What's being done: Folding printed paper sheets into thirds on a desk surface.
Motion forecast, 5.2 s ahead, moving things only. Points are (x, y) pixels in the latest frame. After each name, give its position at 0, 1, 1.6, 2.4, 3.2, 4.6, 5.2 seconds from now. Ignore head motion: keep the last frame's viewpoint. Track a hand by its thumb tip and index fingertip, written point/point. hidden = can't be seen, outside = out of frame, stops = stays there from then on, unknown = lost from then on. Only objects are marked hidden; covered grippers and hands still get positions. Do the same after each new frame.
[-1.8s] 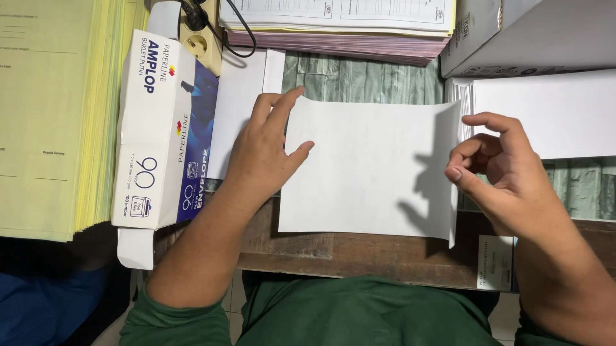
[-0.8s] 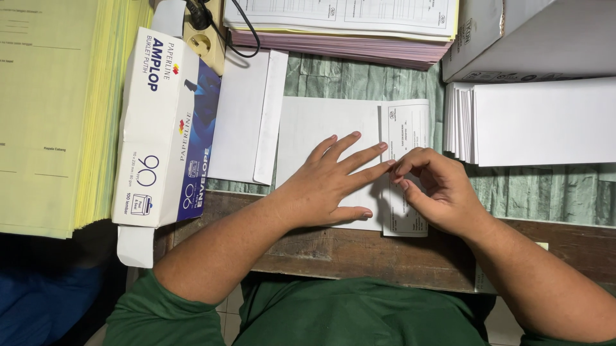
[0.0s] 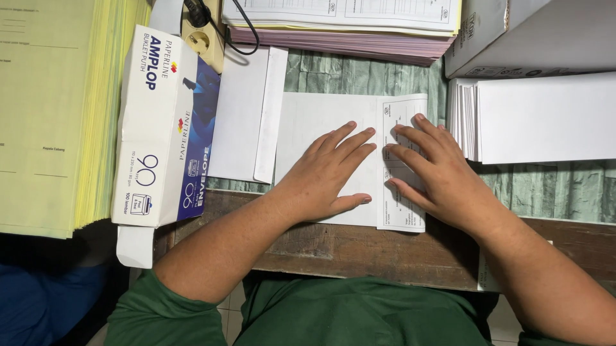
left hand: (371, 199)/(373, 149) (377, 203)/(376, 139) (379, 206)/(376, 141) (378, 205)/(375, 140) stops
right hand: (392, 179)/(388, 147) (386, 181)/(383, 145) (385, 181)/(382, 145) (384, 182)/(381, 145) (383, 181)/(381, 144) (369, 155)/(411, 114) (394, 272)/(409, 211)

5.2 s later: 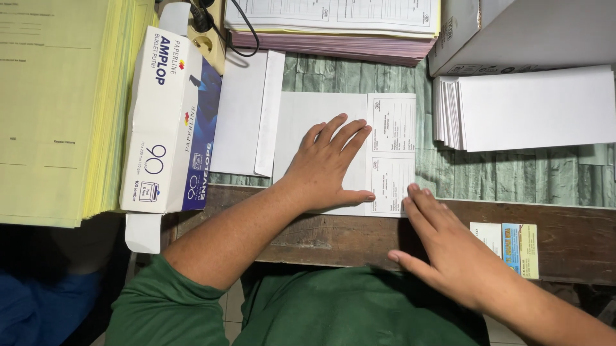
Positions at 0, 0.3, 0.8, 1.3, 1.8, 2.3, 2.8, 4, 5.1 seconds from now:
white printed paper sheet: (346, 154) (345, 154) (344, 154) (345, 154) (346, 151) (377, 105) (372, 141) (355, 150) (344, 142)
left hand: (373, 197)/(367, 127) (372, 198)/(367, 128) (373, 197)/(367, 131) (374, 197)/(367, 130) (376, 192)/(367, 122) (341, 139)/(287, 67) (210, 121)/(259, 75) (337, 153)/(344, 116) (345, 171)/(346, 113)
right hand: (391, 255)/(403, 198) (408, 251)/(406, 219) (369, 164)/(397, 126) (371, 138)/(398, 107) (393, 151)/(415, 94) (431, 133)/(478, 68) (442, 136)/(426, 137) (378, 159)/(368, 140) (372, 175)/(373, 119)

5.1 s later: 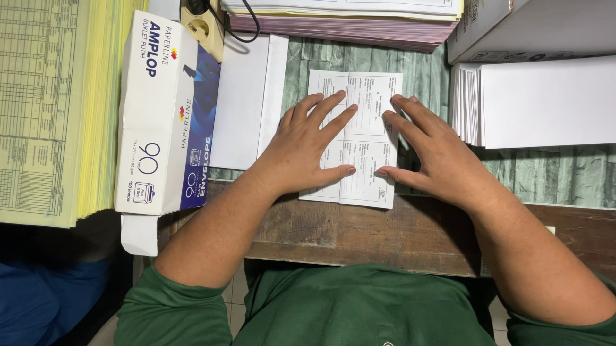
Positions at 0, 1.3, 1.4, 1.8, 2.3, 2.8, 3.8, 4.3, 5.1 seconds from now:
white printed paper sheet: (351, 138) (353, 139) (353, 138) (354, 138) (351, 140) (351, 142) (356, 124) (383, 132) (354, 154)
left hand: (353, 169)/(355, 107) (353, 179)/(355, 105) (353, 179)/(355, 105) (354, 182)/(353, 104) (353, 184)/(350, 108) (355, 186)/(350, 105) (277, 84)/(300, 73) (337, 129)/(323, 99) (356, 163)/(348, 95)
right hand: (381, 175)/(384, 114) (389, 182)/(390, 114) (389, 182)/(390, 114) (374, 160)/(393, 101) (374, 245)/(388, 174) (389, 172)/(400, 131) (405, 148)/(405, 148) (382, 150)/(380, 121) (366, 165)/(364, 119)

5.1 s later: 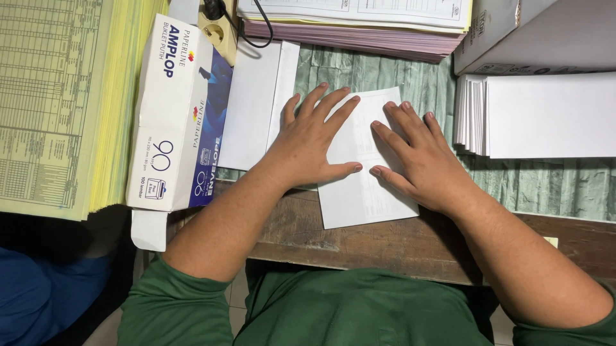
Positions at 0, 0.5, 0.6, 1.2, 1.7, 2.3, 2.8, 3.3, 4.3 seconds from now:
left hand: (362, 167)/(356, 102) (360, 158)/(357, 101) (359, 157)/(356, 101) (358, 151)/(359, 103) (368, 174)/(372, 113) (381, 197)/(371, 117) stops
right hand: (372, 170)/(371, 125) (370, 172)/(375, 123) (370, 171)/(375, 122) (369, 171)/(377, 120) (368, 173)/(376, 120) (379, 145)/(393, 95) (372, 165)/(388, 113) (359, 160)/(383, 103) (403, 190)/(395, 154)

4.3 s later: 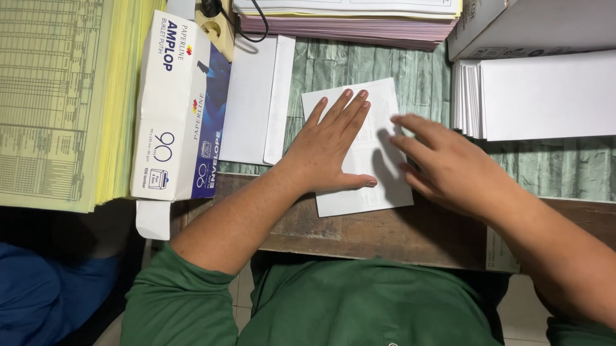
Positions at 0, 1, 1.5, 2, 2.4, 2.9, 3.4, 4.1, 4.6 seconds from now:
white printed paper sheet: (357, 147) (362, 136) (378, 134) (379, 135) stops
left hand: (376, 184)/(368, 104) (337, 119)/(307, 72) (365, 144)/(372, 123) (374, 166)/(380, 112) (376, 172)/(382, 100) (371, 185)/(371, 95) (371, 170)/(368, 91) (368, 191)/(360, 89) (368, 190)/(361, 90)
right hand: (401, 175)/(391, 140) (384, 159)/(382, 118) (395, 148)/(386, 126) (399, 143)/(398, 114) (387, 160)/(382, 117) (385, 163)/(383, 118) (387, 164)/(384, 118) (392, 164)/(386, 117) (393, 162)/(387, 117)

